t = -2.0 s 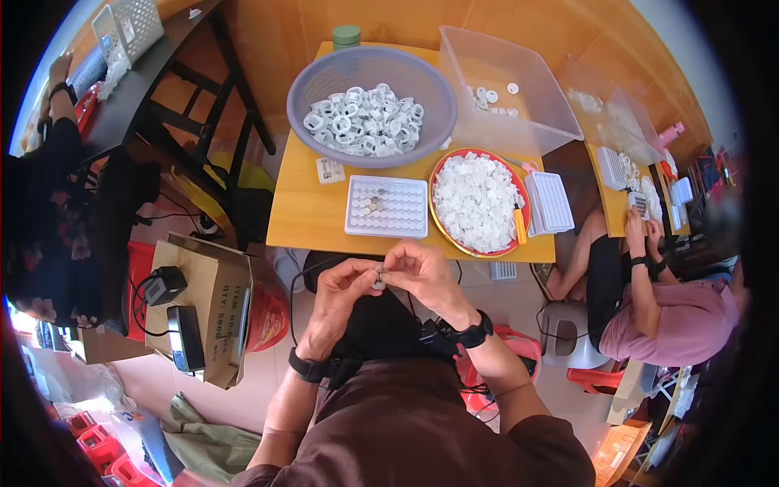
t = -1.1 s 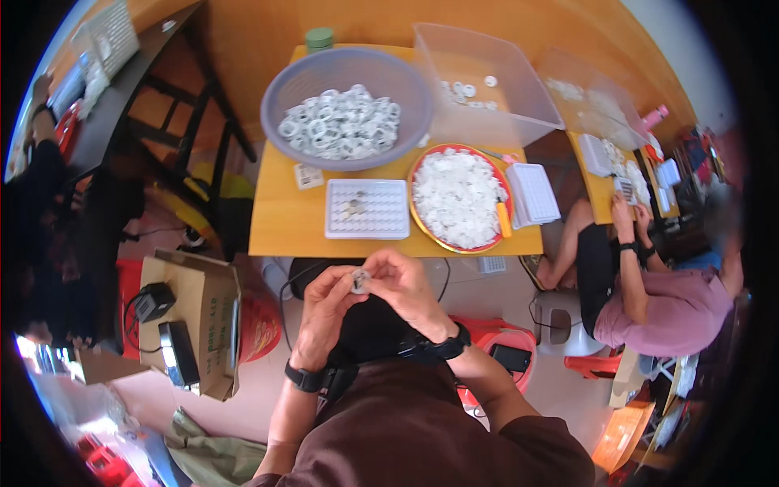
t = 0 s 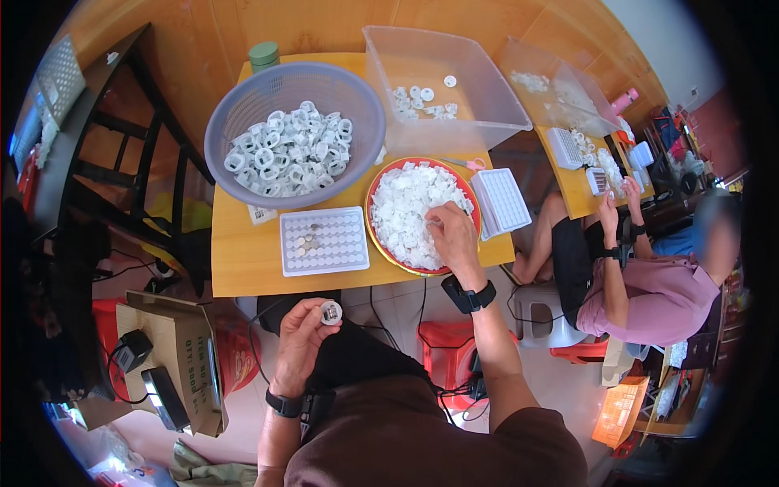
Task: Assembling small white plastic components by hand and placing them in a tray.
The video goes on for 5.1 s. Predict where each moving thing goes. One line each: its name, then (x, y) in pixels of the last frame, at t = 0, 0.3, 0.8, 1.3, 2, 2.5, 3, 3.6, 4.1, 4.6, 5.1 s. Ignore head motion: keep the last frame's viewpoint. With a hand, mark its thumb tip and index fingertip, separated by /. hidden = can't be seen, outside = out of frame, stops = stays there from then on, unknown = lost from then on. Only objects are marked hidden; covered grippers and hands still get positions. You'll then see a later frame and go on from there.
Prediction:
small white plastic cover: hidden hidden (435, 214) (375, 273) (326, 319) (327, 321) (324, 311) (326, 313) (332, 316) (330, 308) (327, 310)
right hand: (433, 225)/(431, 216) (427, 230)/(429, 218) (439, 220)/(434, 212) (381, 266)/(376, 261) (333, 318)/(329, 314) (336, 318)/(330, 314) (331, 314)/(332, 304) (331, 313)/(334, 307) (332, 317)/(336, 314) (338, 315)/(335, 301) (338, 315)/(333, 304)

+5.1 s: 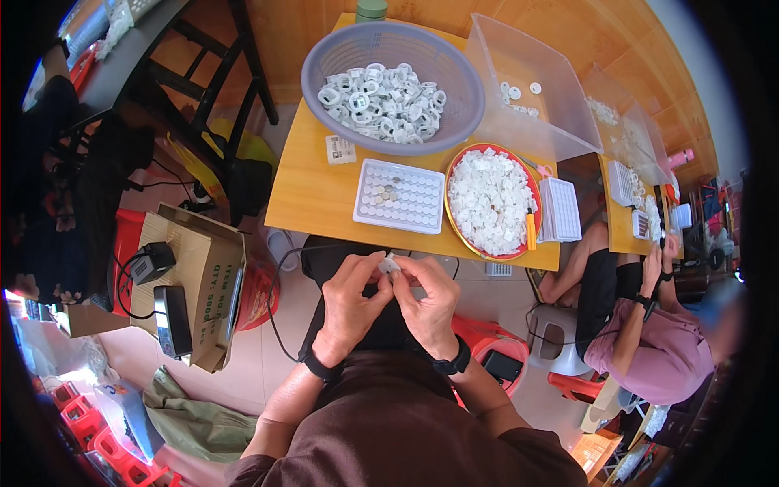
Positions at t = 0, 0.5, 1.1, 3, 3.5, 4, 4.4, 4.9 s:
right hand: (399, 272)/(399, 259) (396, 271)/(396, 258) (397, 266)/(399, 253) (322, 316)/(323, 314) (462, 304)/(462, 304) (364, 364)/(369, 357) (351, 353)/(355, 347) (354, 354)/(355, 345)

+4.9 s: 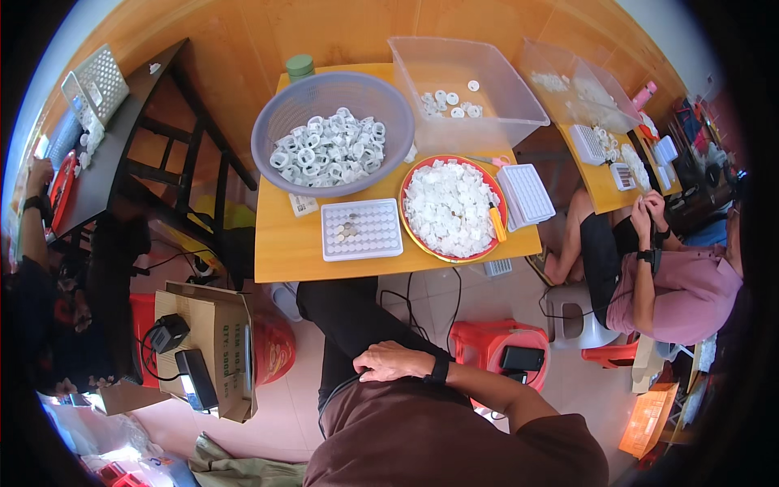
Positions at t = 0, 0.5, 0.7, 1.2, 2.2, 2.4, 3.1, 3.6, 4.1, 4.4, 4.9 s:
left hand: (305, 461)/(308, 458) (308, 460)/(312, 458) (309, 460)/(315, 459) (309, 459)/(316, 459) (249, 243)/(252, 232) (258, 180)/(263, 180) (288, 175)/(284, 149) (287, 175)/(282, 150) (288, 177)/(285, 158) (287, 180)/(287, 161) (292, 174)/(296, 161)
right hand: (364, 380)/(365, 372) (362, 379)/(362, 371) (361, 380)/(362, 371) (363, 381)/(362, 372) (373, 385)/(348, 361) (367, 380)/(338, 360) (331, 166)/(328, 148) (298, 163)/(293, 143) (327, 133)/(325, 111) (320, 145)/(318, 127) (354, 164)/(349, 151)

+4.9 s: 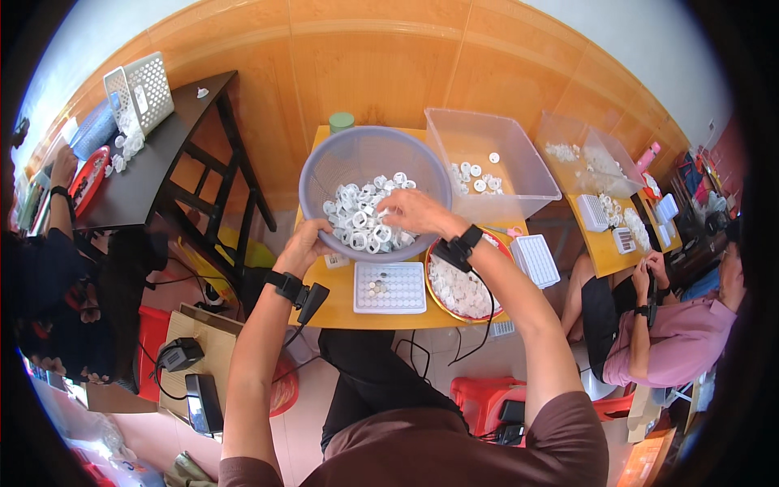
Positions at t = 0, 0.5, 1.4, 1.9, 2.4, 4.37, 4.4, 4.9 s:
round white plastic housing: (385, 213) (382, 224) (375, 355) (368, 346) hidden (369, 344) stops
left hand: (329, 228)/(331, 215) (332, 220)/(336, 217) (365, 353)/(376, 342) (356, 346)/(370, 335) unknown
right hand: (387, 226)/(382, 213) (382, 230)/(378, 222) (378, 352)/(373, 341) (390, 294)/(391, 286) (389, 303)/(390, 298) (390, 273)/(391, 270) (390, 273)/(391, 270) (388, 290)/(387, 286)

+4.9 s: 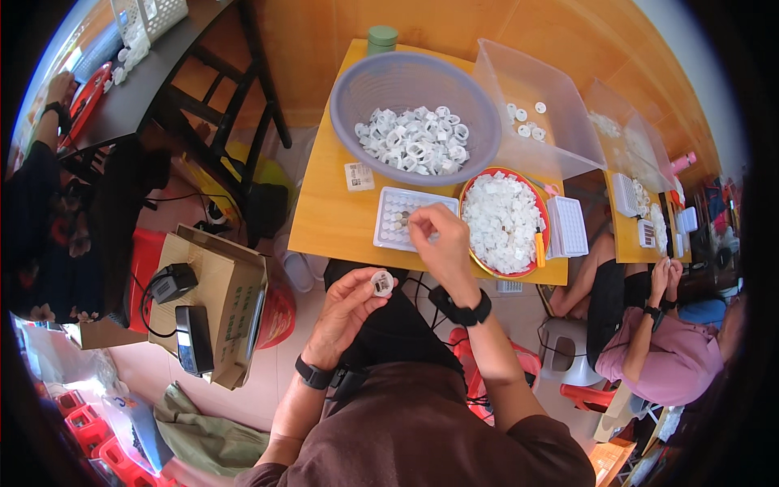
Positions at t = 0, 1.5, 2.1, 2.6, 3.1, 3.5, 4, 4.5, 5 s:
round white plastic housing: (382, 284) (401, 287) (403, 291) (402, 291) (398, 290) (393, 289) (394, 291) (396, 294) (402, 279)
silver button battery: (408, 220) (410, 285) (412, 287) (452, 251) hidden hidden hidden hidden hidden
silver button battery: hidden hidden hidden hidden hidden (419, 254) (397, 290) (399, 293) (415, 273)
left hand: (369, 283)/(380, 271) (390, 284)/(399, 274) (391, 287)/(403, 279) (387, 287)/(400, 279) (384, 288)/(395, 278) (377, 286)/(390, 278) (385, 289)/(393, 278) (386, 292)/(394, 281) (391, 275)/(401, 267)
right hand: (415, 226)/(415, 221) (417, 286)/(419, 283) (420, 288)/(425, 284) (455, 253)/(458, 245) (434, 229)/(437, 224) (428, 258)/(427, 252) (404, 298)/(404, 289) (405, 299)/(404, 293) (425, 274)/(414, 270)

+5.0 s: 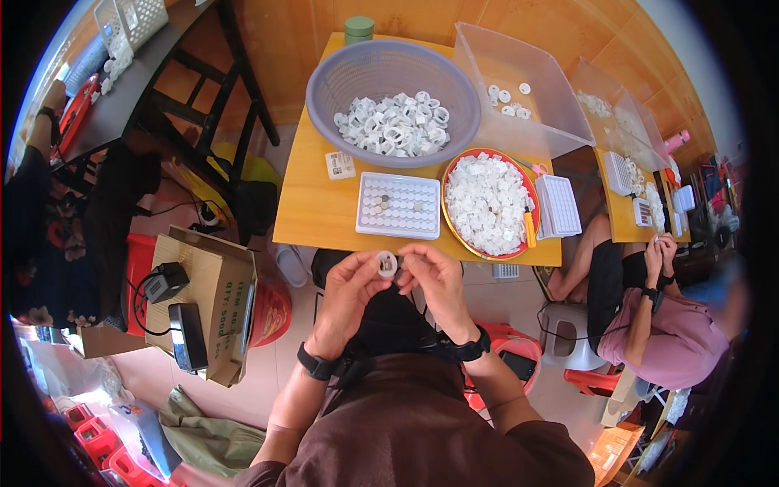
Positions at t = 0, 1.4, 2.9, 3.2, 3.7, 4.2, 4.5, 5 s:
round white plastic housing: (386, 264) (370, 270) (375, 281) (379, 284) (387, 277) (381, 283) (383, 286) (375, 278)
silver button battery: (399, 258) hidden (388, 280) (385, 283) hidden hidden hidden hidden
left hand: (374, 261)/(385, 252) (353, 267)/(366, 257) (359, 277)/(373, 268) (367, 280)/(377, 270) (380, 281)/(387, 271) (366, 278)/(380, 271) (368, 280)/(382, 273) (359, 275)/(373, 267)
right hand: (409, 258)/(399, 255) (406, 276)/(388, 269) (398, 283)/(397, 274) (393, 287)/(391, 284) (392, 292)/(385, 284) (403, 293)/(398, 282) (400, 299)/(392, 283) (416, 254)/(414, 238)

